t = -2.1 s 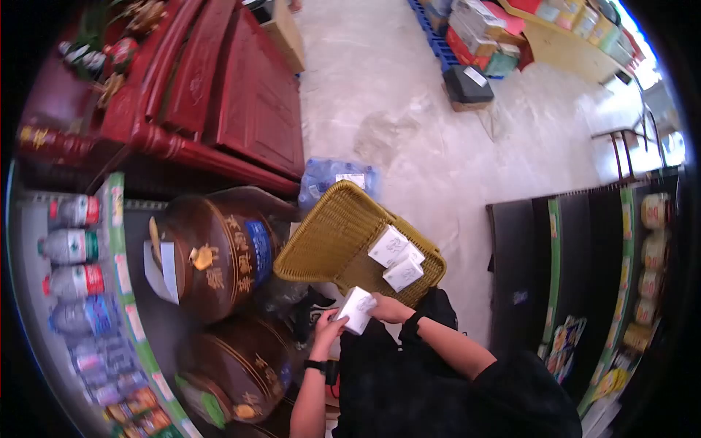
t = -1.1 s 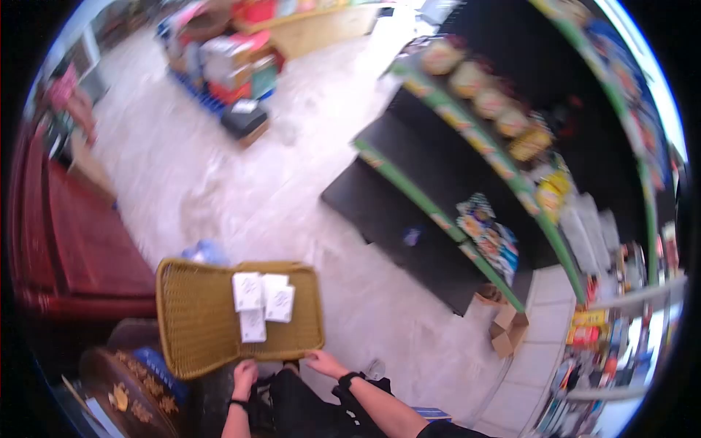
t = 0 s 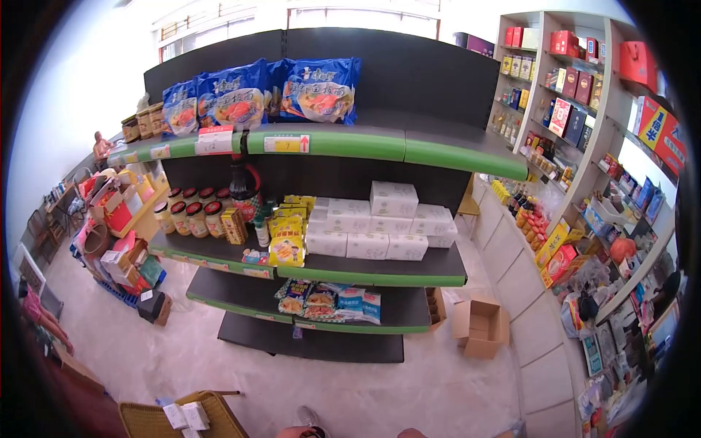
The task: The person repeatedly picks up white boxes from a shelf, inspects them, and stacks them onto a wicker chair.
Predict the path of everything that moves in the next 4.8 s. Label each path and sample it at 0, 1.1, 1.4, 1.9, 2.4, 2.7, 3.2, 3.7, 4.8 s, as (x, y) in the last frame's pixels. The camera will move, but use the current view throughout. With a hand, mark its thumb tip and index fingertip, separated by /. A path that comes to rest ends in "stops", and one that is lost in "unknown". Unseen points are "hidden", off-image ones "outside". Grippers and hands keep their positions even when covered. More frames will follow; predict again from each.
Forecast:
white tissue pack: (407, 247) (407, 247) (407, 247) (407, 247) (410, 261) (411, 268) (409, 272) (365, 299) outside
left hand: (314, 437)/(313, 431) (369, 307)/(369, 295) (407, 263)/(397, 244) (410, 253)/(393, 242) (408, 251)/(395, 248) (410, 247)/(396, 244) (403, 253)/(394, 244) (351, 289)/(339, 285) outside
right hand: (399, 437)/outside (412, 301)/(411, 298) (431, 252)/(432, 245) (424, 254)/(431, 234) (432, 259)/(432, 249) (437, 253)/(442, 256) (448, 250)/(454, 254) (389, 285)/(378, 275) outside

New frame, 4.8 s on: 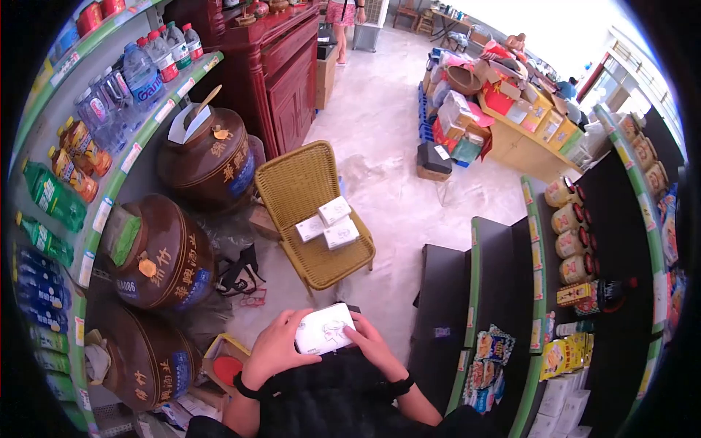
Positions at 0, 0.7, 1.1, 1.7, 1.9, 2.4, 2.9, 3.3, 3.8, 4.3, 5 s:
white tissue pack: (325, 330) (305, 227) (307, 220) stops
left hand: (319, 357)/(309, 312) (304, 235)/(296, 216) (308, 222)/(300, 207) (302, 221)/(299, 214) (298, 226)/(296, 223) (283, 286)/(283, 286) (356, 334)/(358, 329) outside unknown
right hand: (346, 328)/(343, 314) (337, 234)/(338, 241) (341, 229)/(337, 243) (343, 236)/(344, 241) (355, 251)/(356, 256) (392, 314)/(390, 315) (376, 414)/(371, 416) (406, 434)/(402, 436) outside outside outside

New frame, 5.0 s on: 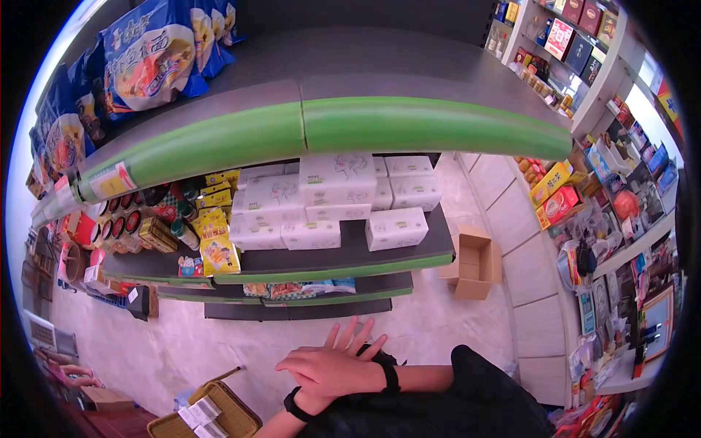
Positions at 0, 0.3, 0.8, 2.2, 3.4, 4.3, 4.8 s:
white tissue pack: (396, 229) (396, 229) (396, 229) outside (228, 433) (221, 427) (221, 427)
left hand: (373, 361)/(384, 334) (369, 357)/(377, 331) (366, 251)/(344, 217) outside outside outside outside
right hand: (296, 375)/(281, 365) (333, 356)/(316, 347) (424, 236)/(427, 211) outside (212, 433)/(215, 428) (200, 424)/(197, 417) (274, 375)/(280, 371)

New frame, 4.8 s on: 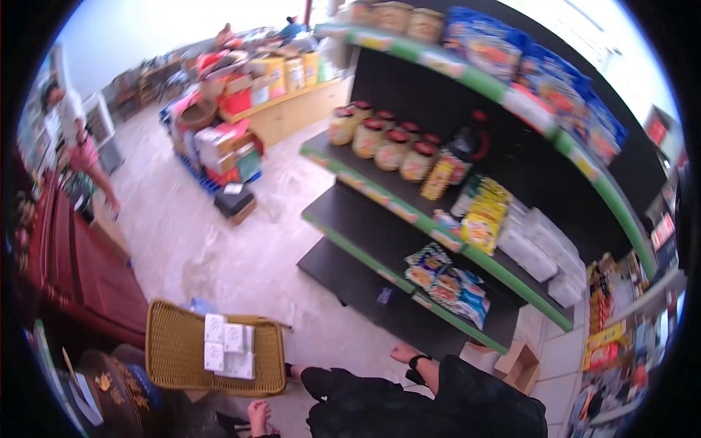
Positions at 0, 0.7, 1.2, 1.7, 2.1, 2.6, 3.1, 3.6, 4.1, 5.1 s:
white tissue pack: (565, 289) (565, 289) (565, 289) (570, 294) (580, 290) (472, 362) (340, 432) (257, 393) (236, 368) (232, 362)
left hand: (266, 403)/(264, 400) (418, 368)/(416, 364) (572, 305)/(570, 296) (585, 302)/(584, 294) (579, 305)/(580, 295) (477, 396)/(459, 379) outside (248, 398)/(244, 399) (230, 374)/(231, 379) (219, 376)/(211, 379)
right hand: (390, 355)/(392, 355) (488, 350)/(486, 347) (586, 294)/(587, 291) (580, 296)/(578, 293) (597, 295)/(597, 287) (502, 361)/(499, 333) (362, 426)/(339, 406) (265, 376)/(259, 370) (233, 332)/(233, 324) (218, 322)/(216, 312)

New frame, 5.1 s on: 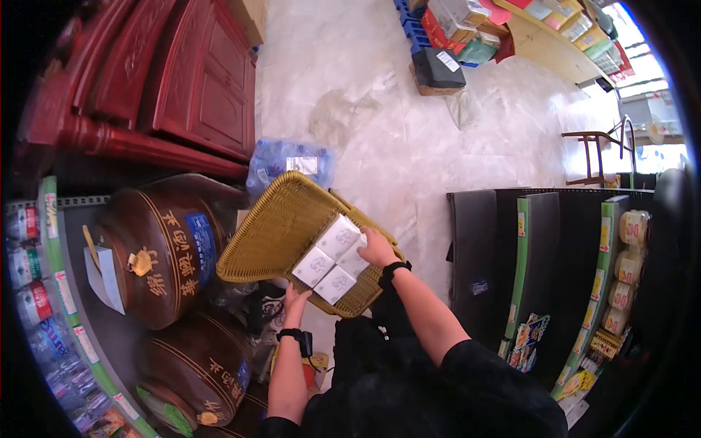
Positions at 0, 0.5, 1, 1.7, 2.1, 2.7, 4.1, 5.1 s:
left hand: (309, 292)/(293, 281) (352, 312)/(345, 294) (345, 342)/(344, 334) (401, 398)/(400, 391) (402, 402)/(399, 396) (369, 368)/(363, 358) (314, 283)/(305, 270) outside
right hand: (361, 249)/(364, 228) (446, 314)/(448, 308) (446, 356)/(445, 351) (454, 417)/(451, 415) (450, 422)/(449, 419) (463, 410)/(461, 407) (451, 421)/(448, 419) outside

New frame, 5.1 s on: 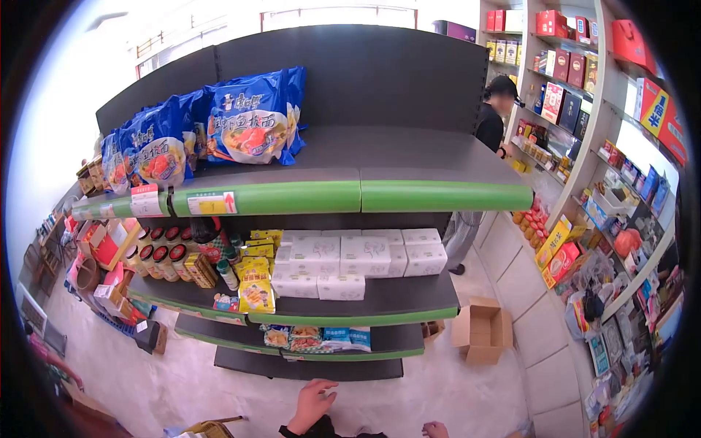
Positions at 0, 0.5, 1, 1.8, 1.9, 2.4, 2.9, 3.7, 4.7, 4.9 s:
white tissue pack: (365, 255) (365, 255) (366, 264) (400, 339) (394, 355) (362, 408) outside outside (198, 437) (201, 437)
left hand: (333, 393)/(335, 383) (350, 281)/(347, 259) (354, 282)/(352, 269) (517, 365)/(507, 365) (532, 384)/(520, 385) outside outside outside outside outside
right hand: (424, 425)/(422, 424) (400, 307)/(399, 297) (390, 264)/(391, 263) (427, 336)/(412, 328) (420, 352)/(407, 345) (385, 397)/(383, 394) outside outside (200, 431)/(199, 427) (200, 431)/(202, 428)

